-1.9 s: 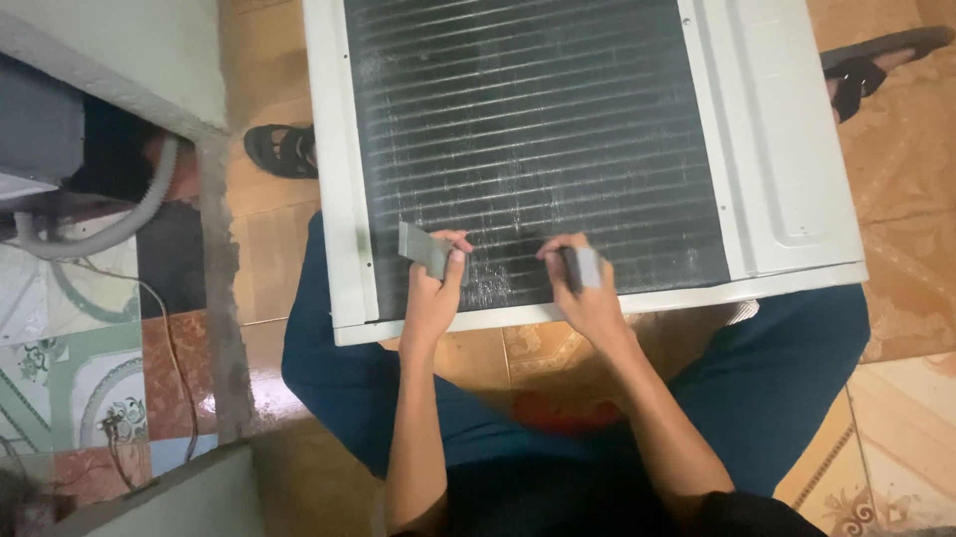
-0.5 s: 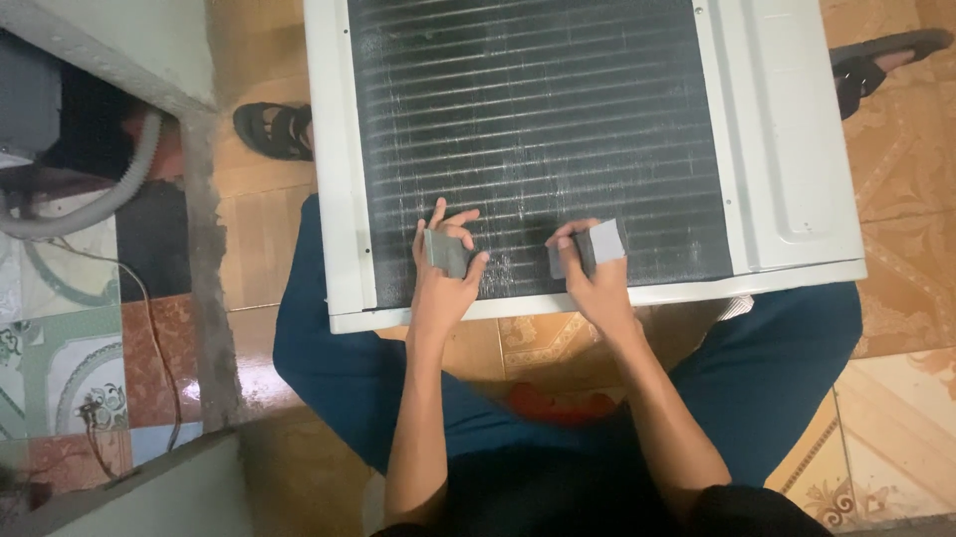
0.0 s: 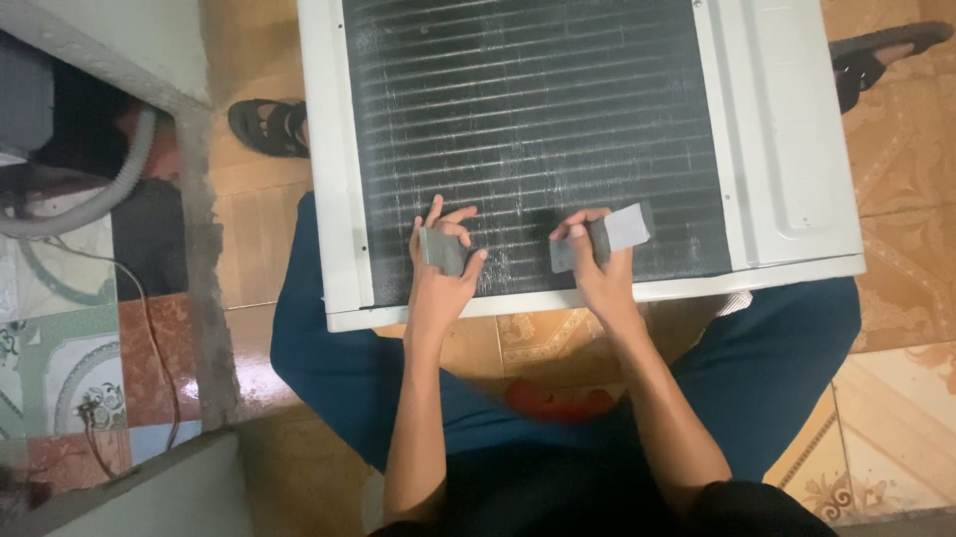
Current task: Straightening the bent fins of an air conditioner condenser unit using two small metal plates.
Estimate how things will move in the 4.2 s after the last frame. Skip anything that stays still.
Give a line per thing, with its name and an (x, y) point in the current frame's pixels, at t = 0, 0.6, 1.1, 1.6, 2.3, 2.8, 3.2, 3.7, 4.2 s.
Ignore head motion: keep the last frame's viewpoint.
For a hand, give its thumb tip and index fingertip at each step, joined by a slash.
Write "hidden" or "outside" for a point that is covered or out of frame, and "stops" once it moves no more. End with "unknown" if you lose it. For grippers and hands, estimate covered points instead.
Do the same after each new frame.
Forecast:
metal plate with white label: (599, 239) (593, 240) (579, 239) (604, 214) (662, 253) (628, 237) (676, 235) (627, 179) (608, 171)
left hand: (488, 251)/(469, 249) (487, 252)/(469, 248) (485, 251)/(468, 249) (487, 253)/(470, 249) (491, 249)/(474, 246) (482, 243)/(479, 213) (482, 244)/(479, 228) stops
right hand: (577, 224)/(566, 225) (574, 231)/(560, 227) (563, 234)/(550, 232) (561, 193)/(582, 195) (639, 253)/(674, 226) (622, 261)/(643, 258) (641, 238)/(665, 215) (597, 183)/(594, 164) (590, 178)/(583, 161)

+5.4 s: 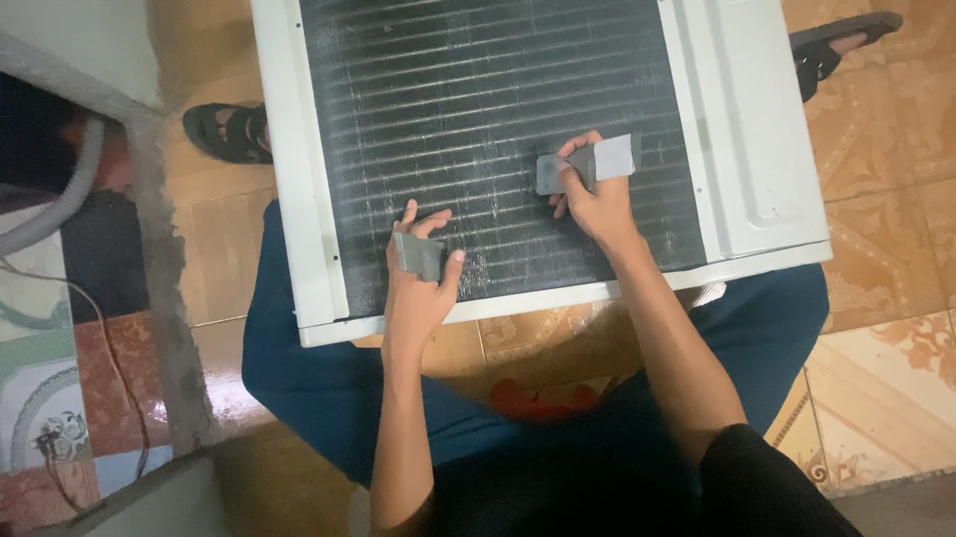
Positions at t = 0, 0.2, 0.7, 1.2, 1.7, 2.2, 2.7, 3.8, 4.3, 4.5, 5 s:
gray metal plate: (420, 258) (419, 258) (422, 256) (424, 256) (428, 247) (421, 244) (421, 245) (419, 207) (438, 145) stops
metal plate with white label: (587, 164) (587, 165) (567, 166) (562, 184) (590, 197) (663, 228) (651, 235) (643, 230) (611, 127) (604, 120) (599, 126)
left hand: (464, 253)/(449, 228) (464, 253)/(449, 228) (465, 251)/(450, 227) (467, 249)/(453, 226) (464, 245)/(455, 221) (455, 242)/(441, 214) (450, 242)/(452, 233) (461, 193)/(449, 169) (462, 134)/(470, 113) (464, 135)/(460, 112) (461, 130)/(465, 121)
right hand: (564, 164)/(560, 155) (565, 165)/(560, 156) (548, 167)/(547, 158) (545, 178)/(544, 167) (573, 214)/(561, 199) (634, 224)/(638, 208) (622, 228)/(626, 195) (610, 214)/(605, 199) (580, 139)/(579, 126) (570, 130)/(570, 117) (566, 135)/(570, 115)

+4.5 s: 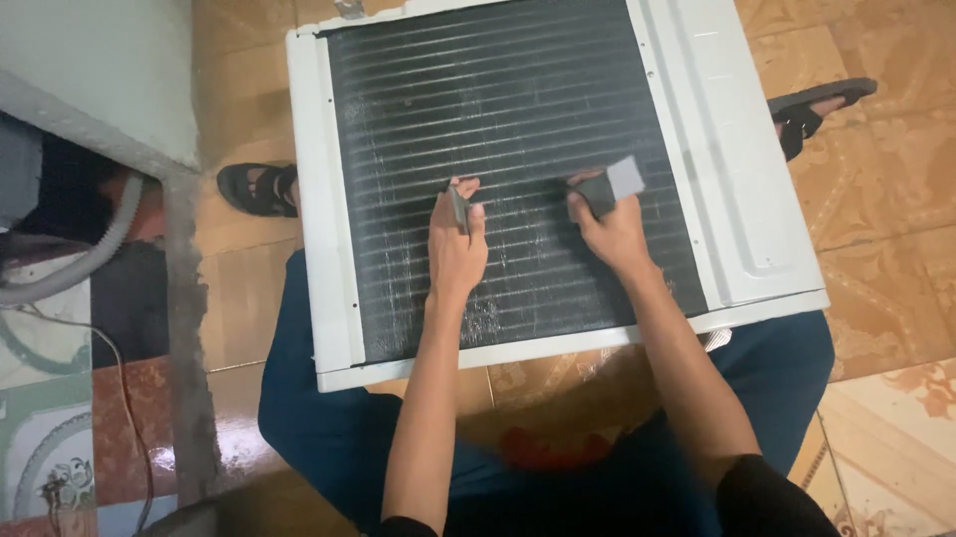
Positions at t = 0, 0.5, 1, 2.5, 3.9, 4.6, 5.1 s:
gray metal plate: (460, 212) (454, 211) (441, 208) (456, 205) (452, 197) (463, 198) (469, 194)

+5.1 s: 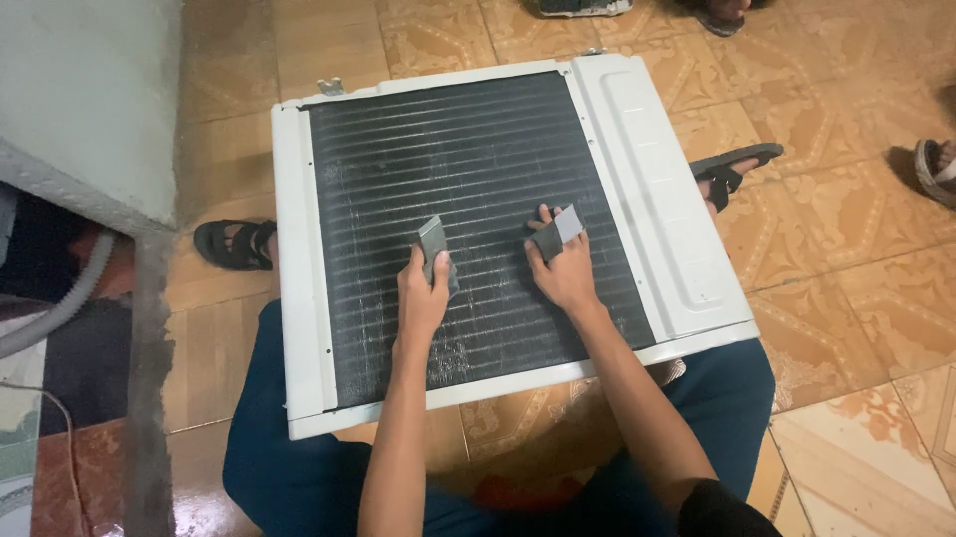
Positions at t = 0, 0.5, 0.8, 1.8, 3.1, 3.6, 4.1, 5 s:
gray metal plate: (436, 249) (436, 248) (434, 254) (417, 250) (421, 260) (424, 264) (422, 267) (435, 269)
metal plate with white label: (554, 234) (554, 234) (553, 241) (568, 239) (549, 254) (561, 256) (546, 242) (545, 257)
left hand: (441, 251)/(443, 253) (446, 250)/(441, 255) (441, 251)/(436, 238) (421, 252)/(406, 232) (413, 258)/(413, 224) (395, 259)/(365, 227) (397, 260)/(376, 227) (412, 256)/(418, 244)
right hand: (529, 243)/(530, 227) (526, 243)/(530, 226) (537, 240)/(529, 223) (549, 237)/(545, 227) (528, 250)/(546, 243) (541, 253)/(554, 230) (567, 230)/(565, 202) (577, 225)/(564, 199)

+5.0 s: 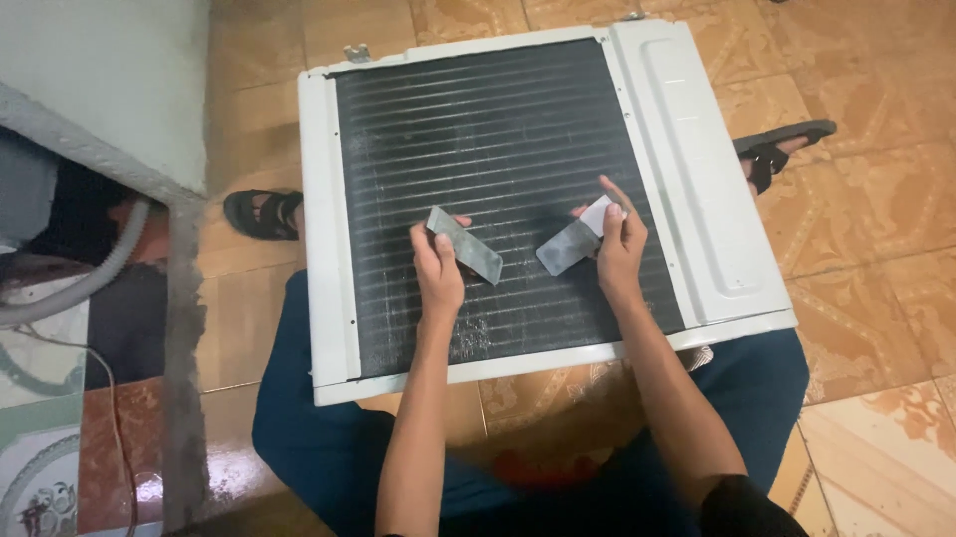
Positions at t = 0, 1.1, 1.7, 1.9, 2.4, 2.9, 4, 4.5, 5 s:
gray metal plate: (465, 246) (464, 246) (461, 246) (459, 250) (460, 242) (459, 246) (451, 260) (447, 249) (442, 259)
left hand: (442, 232)/(448, 220) (445, 231)/(440, 218) (442, 235)/(425, 208) (445, 231)/(418, 213) (434, 232)/(428, 228) (434, 235)/(437, 229) (383, 237)/(422, 245) (377, 232)/(412, 234) (391, 246)/(410, 245)
right hand: (615, 204)/(601, 176) (599, 202)/(620, 205) (629, 201)/(603, 200) (629, 200)/(597, 196) (618, 199)/(588, 198) stops

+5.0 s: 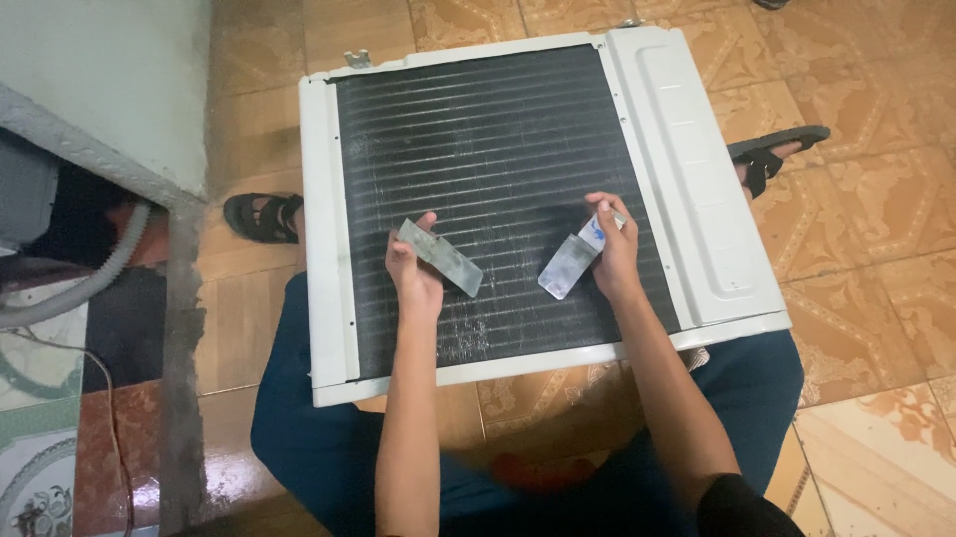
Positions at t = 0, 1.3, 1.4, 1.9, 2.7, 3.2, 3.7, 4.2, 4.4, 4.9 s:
gray metal plate: (441, 257) (448, 258) (450, 257) (448, 276) (451, 277) (451, 278) stops
metal plate with white label: (578, 254) (596, 246) (598, 247) (596, 252) (601, 253) (602, 256) (579, 259) (559, 261) (552, 262) (534, 265)
left hand: (391, 243)/(410, 242) (419, 241)/(419, 240) (413, 236)/(415, 237) (388, 241)/(416, 255) (424, 233)/(416, 269) stops
right hand: (603, 199)/(589, 199) (652, 198)/(632, 197) (678, 205)/(637, 223) (659, 205)/(647, 246) (663, 206)/(649, 246) (664, 204)/(652, 246) (637, 208)/(626, 250) (591, 205)/(585, 248) (575, 211)/(568, 256) (548, 196)/(539, 238)

